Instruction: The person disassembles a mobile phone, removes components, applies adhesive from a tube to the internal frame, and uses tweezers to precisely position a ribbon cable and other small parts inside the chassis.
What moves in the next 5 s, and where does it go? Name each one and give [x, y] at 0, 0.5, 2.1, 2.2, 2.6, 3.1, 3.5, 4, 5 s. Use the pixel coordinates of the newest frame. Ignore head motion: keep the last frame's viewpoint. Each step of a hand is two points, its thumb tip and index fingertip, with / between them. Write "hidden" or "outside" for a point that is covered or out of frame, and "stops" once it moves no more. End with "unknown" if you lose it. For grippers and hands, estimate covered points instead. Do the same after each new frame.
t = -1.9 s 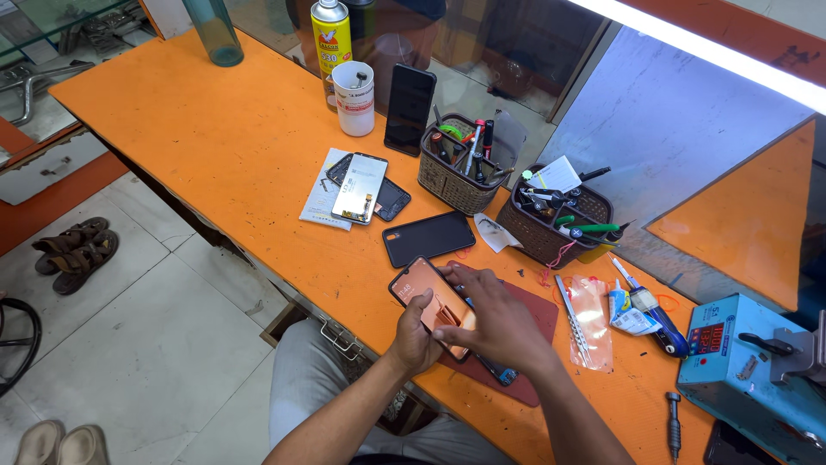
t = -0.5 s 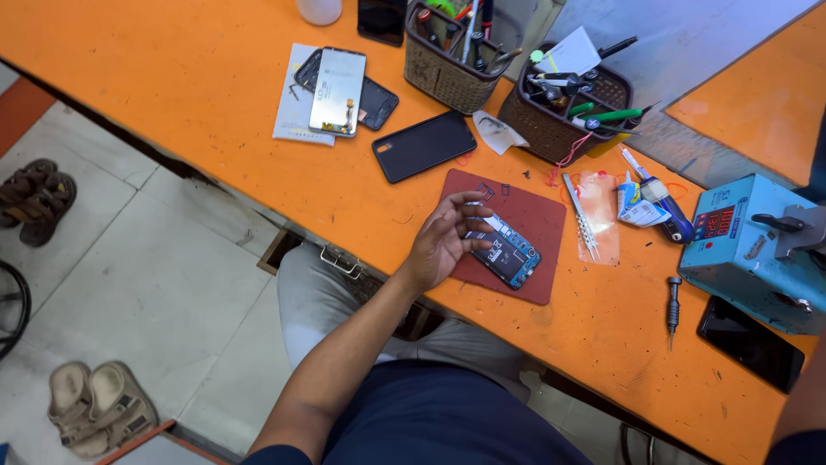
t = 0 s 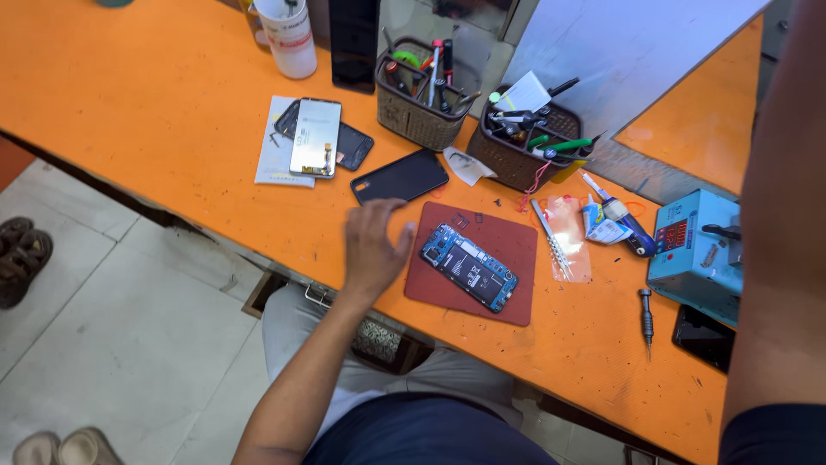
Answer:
opened phone with blue circuit board and battery: [469, 267] [469, 267] [469, 267] [469, 267] [470, 242] [472, 249] [470, 251] [470, 240] [477, 230]
left hand: [414, 228]/[403, 209] [372, 201]/[365, 200] outside/[440, 419] [433, 446]/[446, 397] [470, 352]/[475, 295] [417, 240]/[412, 226] [424, 221]/[419, 222] [437, 223]/[431, 221] [507, 267]/[505, 275]

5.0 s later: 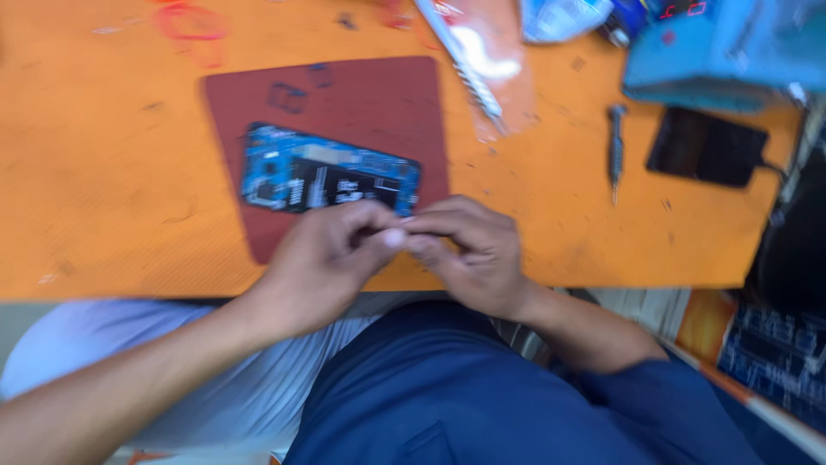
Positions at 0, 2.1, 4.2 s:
opened phone with blue circuit board and battery: [332, 176] [260, 207] [319, 72]
right hand: [414, 243]/[409, 227] [282, 231]/[251, 160] [355, 104]/[356, 54]

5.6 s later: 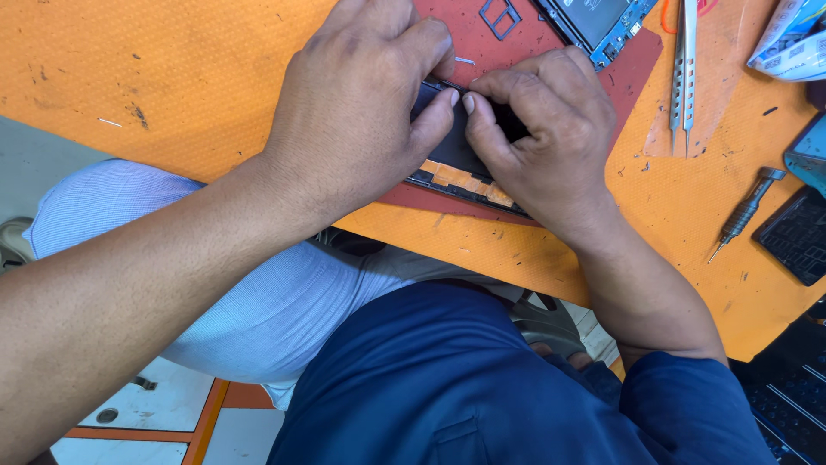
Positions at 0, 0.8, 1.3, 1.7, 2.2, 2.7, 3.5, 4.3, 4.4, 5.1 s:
black phone back housing with copper strip: [454, 145] [452, 137] [474, 144] stops
left hand: [446, 99]/[426, 78] [440, 87]/[422, 73] [460, 114]/[442, 74] [471, 116]/[452, 92] [468, 113]/[449, 97] [469, 108]/[450, 91] [474, 111]/[452, 91] [465, 109]/[446, 97] stops
right hand: [479, 98]/[484, 95] [478, 91]/[483, 87] [493, 103]/[504, 95] [495, 112]/[506, 104] [495, 118]/[501, 103] [493, 118]/[502, 108] [495, 113]/[502, 97] [494, 112]/[502, 104] [494, 118]/[501, 100] [489, 114]/[492, 103]

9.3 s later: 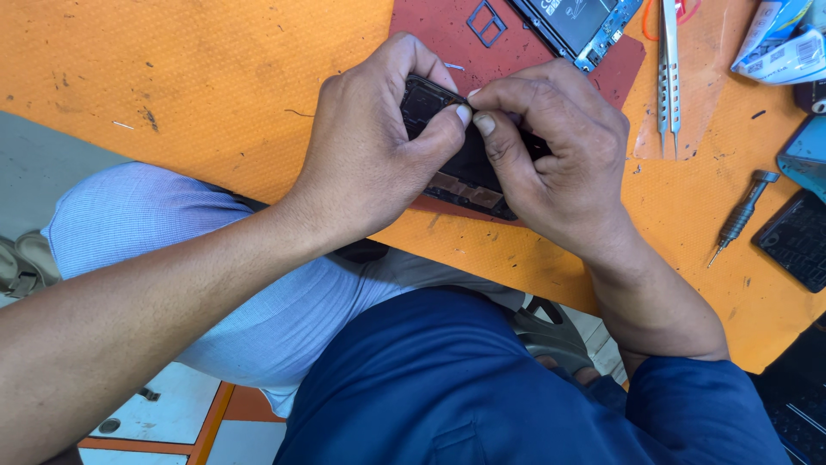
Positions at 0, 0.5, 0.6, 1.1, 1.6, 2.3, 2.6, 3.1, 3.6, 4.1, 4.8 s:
black phone back housing with copper strip: [470, 150] [470, 150] [471, 151] [464, 155] [447, 153] [418, 152] [449, 153] [468, 150] [470, 152] [470, 153] [466, 159]
left hand: [456, 109]/[435, 93] [455, 110]/[435, 92] [458, 110]/[436, 90] [457, 110]/[437, 92] [466, 106]/[445, 97] [462, 109]/[438, 101] [472, 100]/[452, 90] [475, 101]/[455, 95] [474, 104]/[453, 96] [472, 105]/[451, 97] [456, 120]/[447, 96]
right hand: [483, 108]/[483, 98] [483, 109]/[484, 100] [482, 109]/[485, 105] [481, 109]/[481, 96] [496, 111]/[494, 92] [500, 126]/[499, 97] [505, 114]/[504, 93] [499, 113]/[503, 93] [499, 113]/[499, 95] [495, 112]/[496, 96] [491, 123]/[493, 107]

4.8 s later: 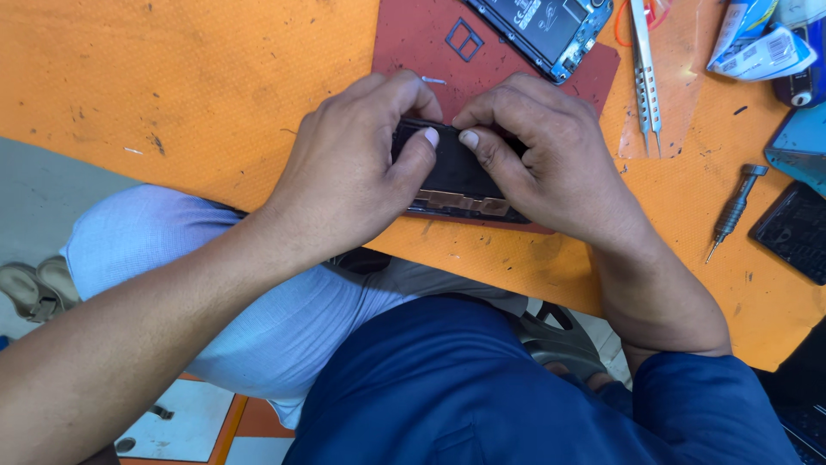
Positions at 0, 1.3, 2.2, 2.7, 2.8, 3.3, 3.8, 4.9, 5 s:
left hand: [432, 138]/[422, 116] outside outside outside outside outside outside outside outside
right hand: [467, 137]/[467, 122] [479, 143]/[475, 126] [466, 142]/[465, 122] [459, 142]/[459, 122] [459, 141]/[459, 121] [462, 138]/[462, 114] [466, 124]/[465, 101] [456, 119]/[456, 92] [443, 84]/[441, 54]

